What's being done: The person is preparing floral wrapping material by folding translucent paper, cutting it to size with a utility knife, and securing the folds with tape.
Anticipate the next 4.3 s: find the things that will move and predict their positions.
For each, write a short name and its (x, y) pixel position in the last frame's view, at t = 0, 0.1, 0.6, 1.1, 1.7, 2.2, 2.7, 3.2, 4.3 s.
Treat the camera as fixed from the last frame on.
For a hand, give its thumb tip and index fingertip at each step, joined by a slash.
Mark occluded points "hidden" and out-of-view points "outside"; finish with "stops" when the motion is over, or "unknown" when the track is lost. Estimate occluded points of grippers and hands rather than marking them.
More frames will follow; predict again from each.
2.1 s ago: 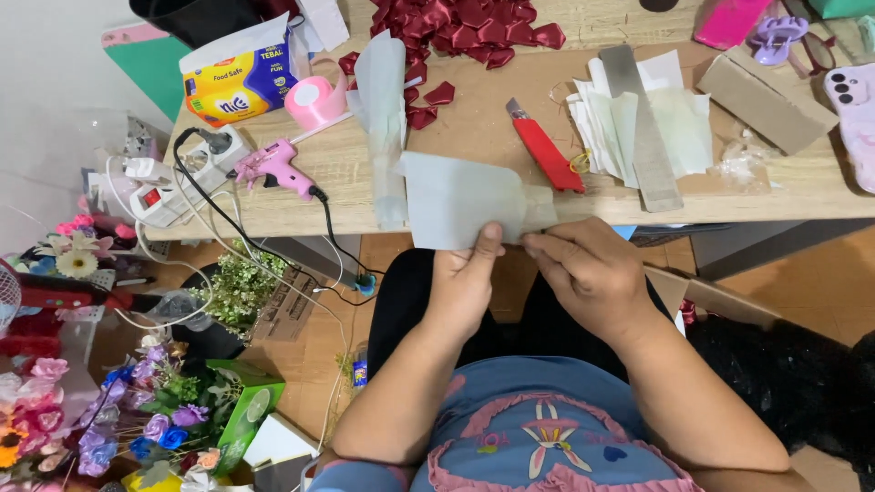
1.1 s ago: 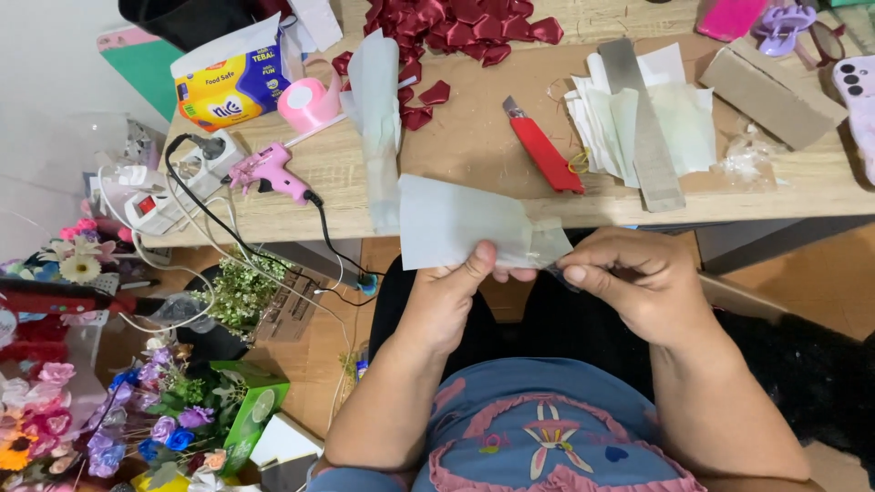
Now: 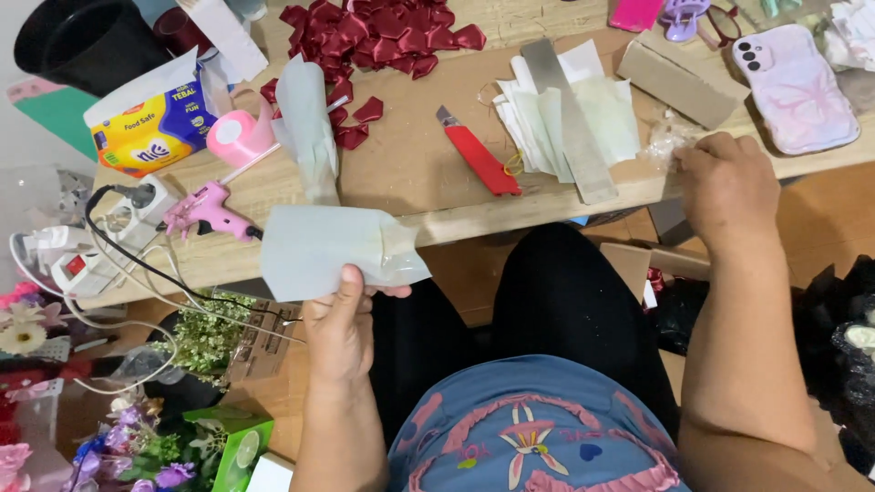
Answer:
translucent pale green paper sheet: (339, 251) (354, 249) (415, 241) (457, 265) (461, 317) (473, 269) (482, 295) (471, 278) (485, 270)
left hand: (353, 270)/(376, 259) (364, 268)/(386, 254) (423, 271)/(449, 271) (445, 292)/(464, 271) (382, 268)/(445, 300) (406, 290)/(450, 257) (459, 302)/(470, 278) (469, 280)/(474, 301) (471, 293)/(491, 294)
right hand: (691, 168)/(680, 152) (695, 183)/(678, 157) (580, 224)/(576, 198) (522, 251)/(519, 257) (518, 283)/(506, 289) (534, 276)/(549, 195) (511, 300)/(510, 218) (495, 279)/(504, 243) (543, 220)/(537, 220)

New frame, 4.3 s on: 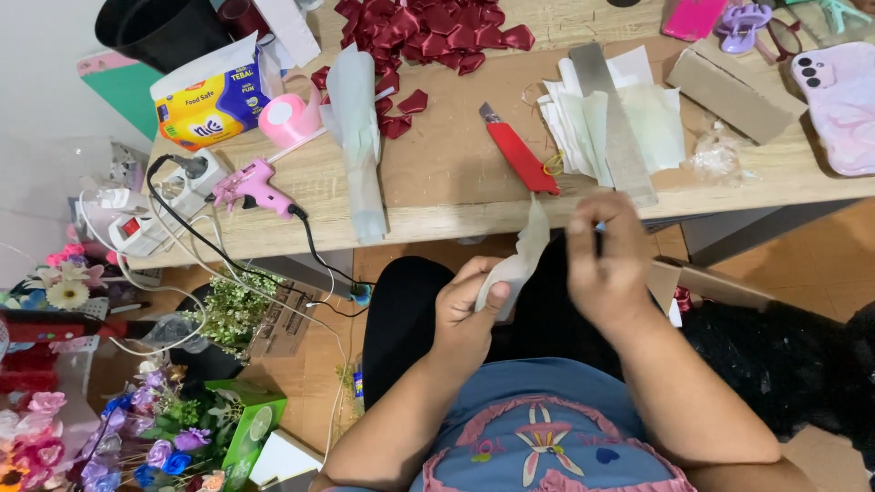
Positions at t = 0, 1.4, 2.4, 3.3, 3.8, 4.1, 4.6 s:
translucent pale green paper sheet: (520, 260) (495, 281) (513, 267) (520, 296) (532, 272) (527, 270) (543, 259)
left hand: (505, 281)/(524, 284) (484, 285)/(491, 287) (484, 268)/(492, 267) (482, 279)/(482, 288) (483, 279)/(486, 294) (502, 282)/(498, 267) (517, 265)/(514, 263)
right hand: (583, 215)/(576, 214) (611, 201)/(611, 207) (696, 188)/(705, 170) (557, 260)/(551, 250) (567, 239)/(573, 247) (574, 244)/(576, 248) (547, 281)/(550, 231)

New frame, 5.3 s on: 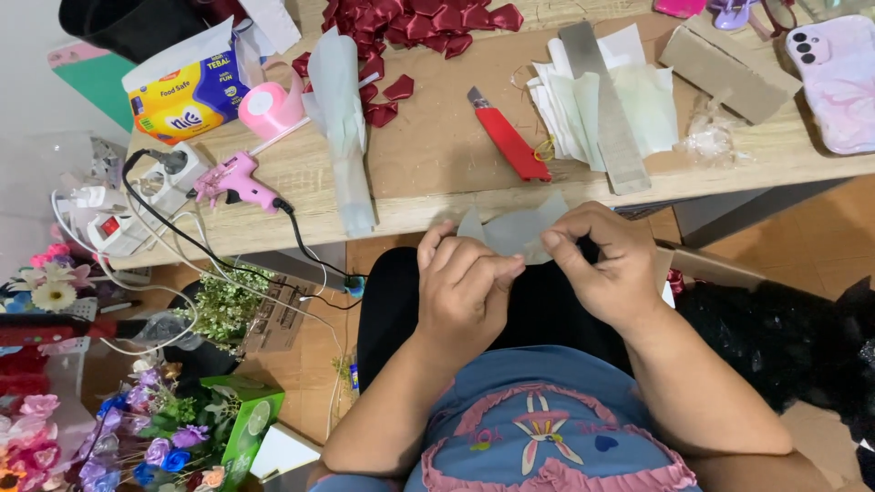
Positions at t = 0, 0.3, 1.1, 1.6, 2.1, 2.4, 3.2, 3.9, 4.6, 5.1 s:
translucent pale green paper sheet: (514, 231) (517, 229) (510, 239) (530, 264) (535, 244) (516, 221) (484, 203) (480, 229) (502, 238) (509, 229)
left hand: (516, 259)/(520, 264) (526, 264)/(528, 272) (504, 264)/(510, 267) (497, 255)/(503, 260) (498, 239)/(506, 239) (502, 244)/(512, 251) (517, 251)/(536, 245) (514, 252)/(528, 248) (487, 248)/(501, 248) (507, 255)/(520, 252)
right hand: (545, 231)/(546, 242) (554, 223)/(556, 239) (542, 249)/(552, 215) (546, 247)/(553, 211) (539, 245)/(561, 218) (503, 266)/(524, 240) (532, 248)/(541, 250) (532, 242)/(535, 249) (531, 266)/(533, 226) (525, 252)/(529, 237)

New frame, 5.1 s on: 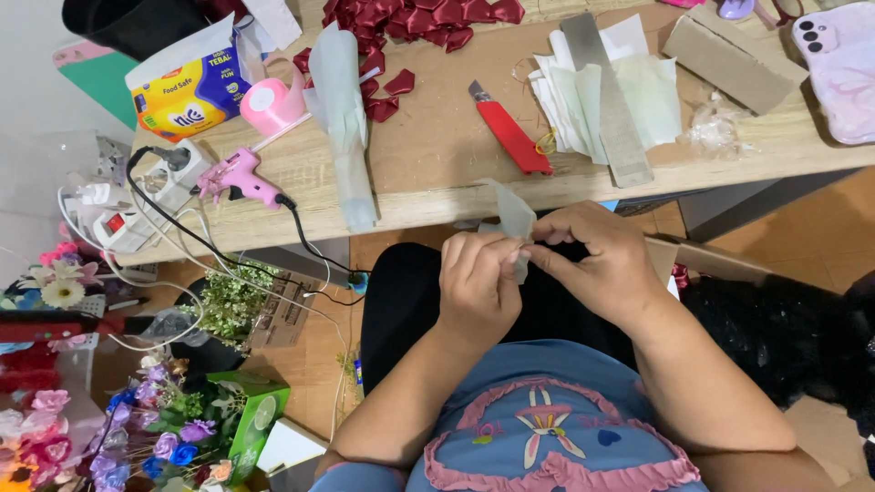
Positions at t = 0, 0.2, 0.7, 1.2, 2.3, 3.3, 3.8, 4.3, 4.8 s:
translucent pale green paper sheet: (513, 223) (502, 218) (512, 224) (494, 223) (513, 215) (513, 219) stops
small strip of clear tape: hidden hidden (524, 241) (708, 135) (727, 142) (709, 145) (700, 147) (686, 159) (703, 156)
left hand: (511, 248)/(524, 245) (513, 249)/(526, 246) (512, 247)/(522, 252) (473, 245)/(477, 251) (484, 233)/(492, 242) (485, 240)/(485, 240) stops
right hand: (529, 245)/(533, 230) (526, 245)/(533, 232) (543, 225)/(544, 234) (709, 141)/(741, 108) (726, 141)/(742, 129) (702, 137)/(707, 134) (701, 164)/(705, 146) (689, 157)/(710, 127) (692, 169)/(702, 147)

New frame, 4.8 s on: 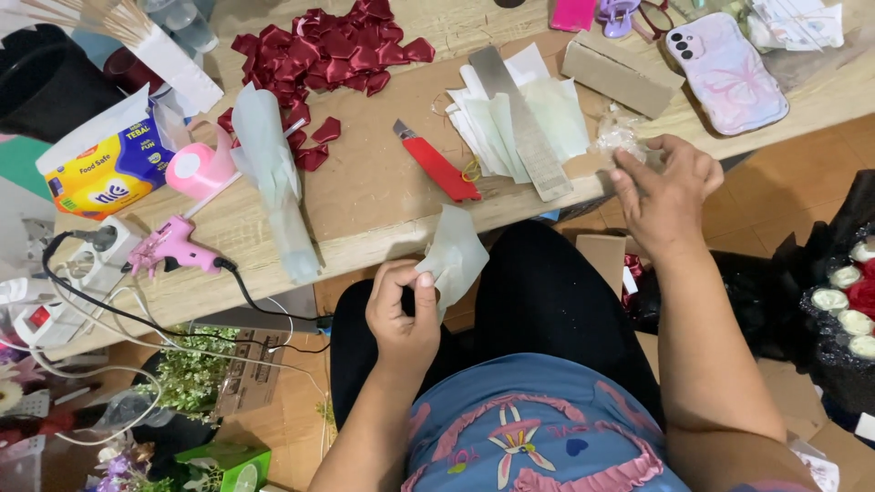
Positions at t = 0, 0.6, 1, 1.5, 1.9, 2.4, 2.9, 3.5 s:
translucent pale green paper sheet: (454, 257) (453, 259) (457, 257) (506, 292) (493, 316) (500, 321) (510, 324) (512, 318)
small strip of clear tape: (617, 163) (633, 157) (591, 196) (521, 259) (483, 272) (478, 272) (492, 266) (587, 170)
left hand: (425, 278)/(427, 279) (426, 277)/(430, 282) (429, 275)/(433, 281) (490, 285)/(482, 300) (478, 278)/(472, 265) (474, 276)/(474, 267) (481, 276)/(482, 268) (483, 278)/(478, 259)
right hand: (610, 176)/(615, 155) (661, 132)/(634, 142) (680, 149)/(648, 143) (620, 223)/(511, 237) (572, 236)/(473, 258) (546, 272)/(466, 258) (511, 267)/(530, 180) (589, 167)/(612, 118)

